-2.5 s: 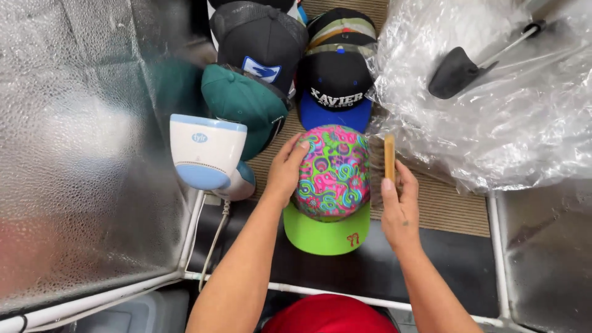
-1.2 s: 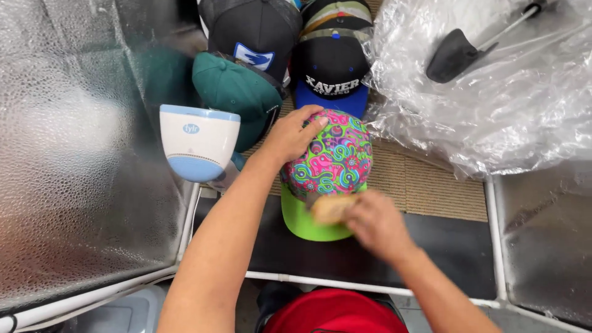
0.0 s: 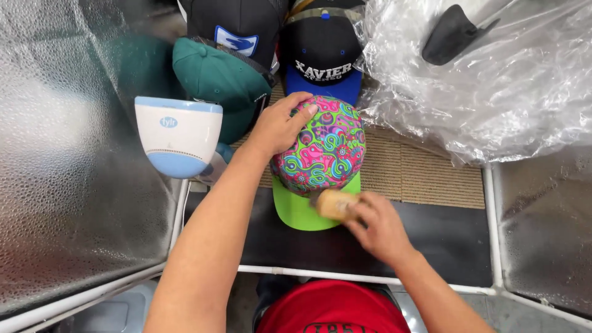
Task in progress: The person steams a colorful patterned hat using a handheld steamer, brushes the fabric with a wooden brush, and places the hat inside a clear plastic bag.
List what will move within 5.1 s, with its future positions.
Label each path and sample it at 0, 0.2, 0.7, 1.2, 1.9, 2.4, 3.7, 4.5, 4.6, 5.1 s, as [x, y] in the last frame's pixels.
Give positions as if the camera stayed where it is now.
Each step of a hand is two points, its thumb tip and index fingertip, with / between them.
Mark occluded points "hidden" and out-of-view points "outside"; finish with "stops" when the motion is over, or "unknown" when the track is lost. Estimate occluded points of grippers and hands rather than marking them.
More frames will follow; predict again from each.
colorful patterned cap with green brim: [320, 157] [319, 161] [318, 159] [318, 160] [317, 159] [318, 156] [309, 162] [323, 227] [324, 228] [315, 226]
wooden brush: [337, 204] [391, 172] [424, 187] [434, 188] stops
left hand: [314, 105]/[313, 94] [313, 105]/[310, 95] [313, 105]/[308, 94] [278, 142]/[256, 138] [293, 131]/[275, 134] [293, 127]/[268, 107] [271, 153]/[242, 142] [289, 224]/[272, 195] [289, 221]/[273, 194] [257, 205]/[257, 197]
right hand: [347, 221]/[350, 208] [379, 193]/[397, 178] [437, 192]/[437, 192] [377, 161]/[384, 147] [348, 122]/[356, 128] [336, 125]/[345, 115] [363, 129]/[367, 147] [360, 198]/[359, 188] [361, 198]/[360, 188] [367, 235]/[361, 193]

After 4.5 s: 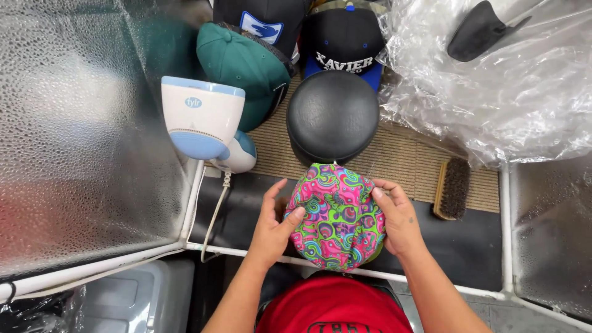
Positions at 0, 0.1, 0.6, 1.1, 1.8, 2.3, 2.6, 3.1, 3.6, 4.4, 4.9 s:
colorful patterned cap with green brim: [337, 217] [337, 218] [329, 216] [332, 220] [334, 217] [339, 222] [336, 221] [342, 218] [341, 214] [359, 201] [361, 147]
left hand: [303, 211]/[287, 182] [303, 209]/[288, 182] [273, 191]/[272, 183] [275, 184]/[277, 182] [346, 228]/[347, 211] [280, 199]/[291, 175] [256, 190]/[316, 191] [285, 209]/[310, 187] [282, 182]/[305, 171] [292, 160]/[300, 147] [349, 118]/[339, 90]
right hand: [375, 191]/[374, 182] [376, 192]/[375, 182] [380, 228]/[377, 186] [386, 232]/[375, 185] [381, 212]/[372, 183] [395, 199]/[391, 175] [390, 196]/[387, 174] [416, 188]/[393, 173] [410, 184]/[380, 157] [392, 159]/[378, 149] [388, 122]/[371, 114]

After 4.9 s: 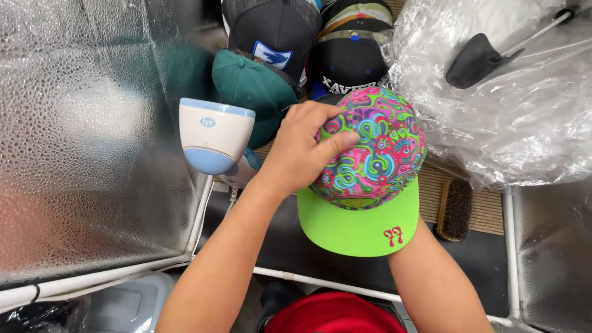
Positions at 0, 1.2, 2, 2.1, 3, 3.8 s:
colorful patterned cap with green brim: [364, 166] [346, 140] [338, 137] [338, 138] [334, 112] [333, 94]
left hand: [354, 139]/[344, 113] [309, 85]/[308, 95] [291, 110]/[291, 112] [287, 115]/[287, 118] [282, 89]/[282, 97] [292, 96]/[277, 82]
right hand: [390, 143]/[375, 135] [370, 75]/[373, 101] [385, 84]/[389, 74] [384, 108]/[396, 98] [372, 100]/[377, 73] [387, 89]/[392, 62]

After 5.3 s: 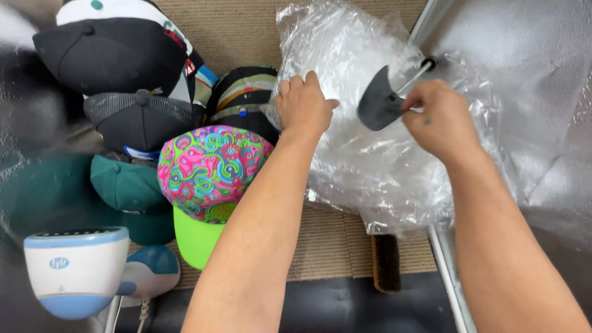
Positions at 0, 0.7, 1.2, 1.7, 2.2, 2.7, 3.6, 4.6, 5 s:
black hat stand with metal rod: [390, 93] [449, 64] [510, 48] [375, 118] [359, 135] stops
clear plastic bag: [338, 97] [347, 89] [329, 84] [311, 129] [285, 196] outside outside outside outside
left hand: [336, 101]/[313, 81] [288, 52]/[290, 50] [232, 52]/[242, 48] unknown
right hand: [413, 116]/[405, 109] [460, 86]/[477, 85] [501, 95]/[521, 78] [410, 120]/[394, 123] [428, 144]/[366, 131] [406, 291]/[406, 284] [362, 260]/[364, 239] [418, 303]/[436, 277] [440, 274]/[434, 268]

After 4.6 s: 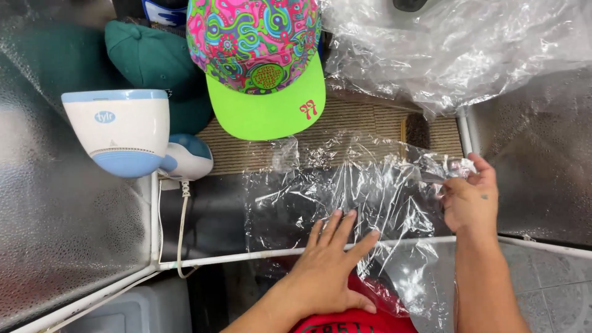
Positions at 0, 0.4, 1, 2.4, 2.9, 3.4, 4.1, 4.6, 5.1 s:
wooden brush: [415, 139] [415, 139] [464, 141] stops
clear plastic bag: [356, 213] [363, 216] [383, 219] [322, 208] [322, 215] [333, 191] [333, 189] [320, 200] [347, 236]
left hand: [375, 309]/[378, 230] [351, 264]/[378, 249] [340, 272]/[369, 275] [240, 180]/[245, 157] [240, 183]/[253, 161] [213, 198]/[229, 178] [233, 231]/[249, 207] [237, 272]/[253, 250] [220, 251]/[229, 250]
right hand: [448, 179]/[469, 155] [477, 149]/[466, 150] [453, 150]/[480, 131] [439, 212]/[431, 197] [400, 201]/[400, 198] [433, 189]/[426, 188] [442, 187]/[438, 167] [431, 216]/[421, 204] [467, 188]/[463, 184]

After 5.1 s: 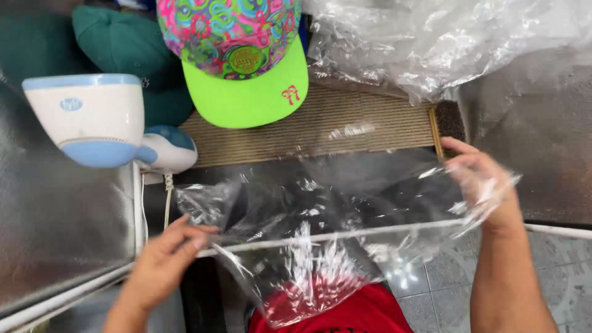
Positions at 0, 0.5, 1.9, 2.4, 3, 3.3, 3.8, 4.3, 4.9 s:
colorful patterned cap with green brim: [237, 48] [237, 48] [237, 48] [242, 40] [315, 159] [316, 172] [512, 202] [537, 216] [526, 211]
clear plastic bag: [333, 222] [333, 204] [318, 179] [313, 184] [313, 184] [313, 184] [317, 170] [319, 173] [318, 180]
left hand: [204, 242]/[214, 241] [217, 214]/[225, 212] [285, 174]/[264, 148] [240, 127]/[234, 125] [258, 187]/[263, 181] [271, 175]/[277, 174] [375, 173]/[402, 165] [388, 164]/[415, 159] [406, 163]/[418, 163]
right hand: [451, 171]/[448, 167] [428, 153]/[433, 156] [316, 142]/[329, 120] [322, 113]/[323, 96] [365, 128]/[346, 134] [348, 185]/[336, 161] [510, 236]/[506, 216] [530, 252]/[523, 244] [524, 251]/[517, 256]

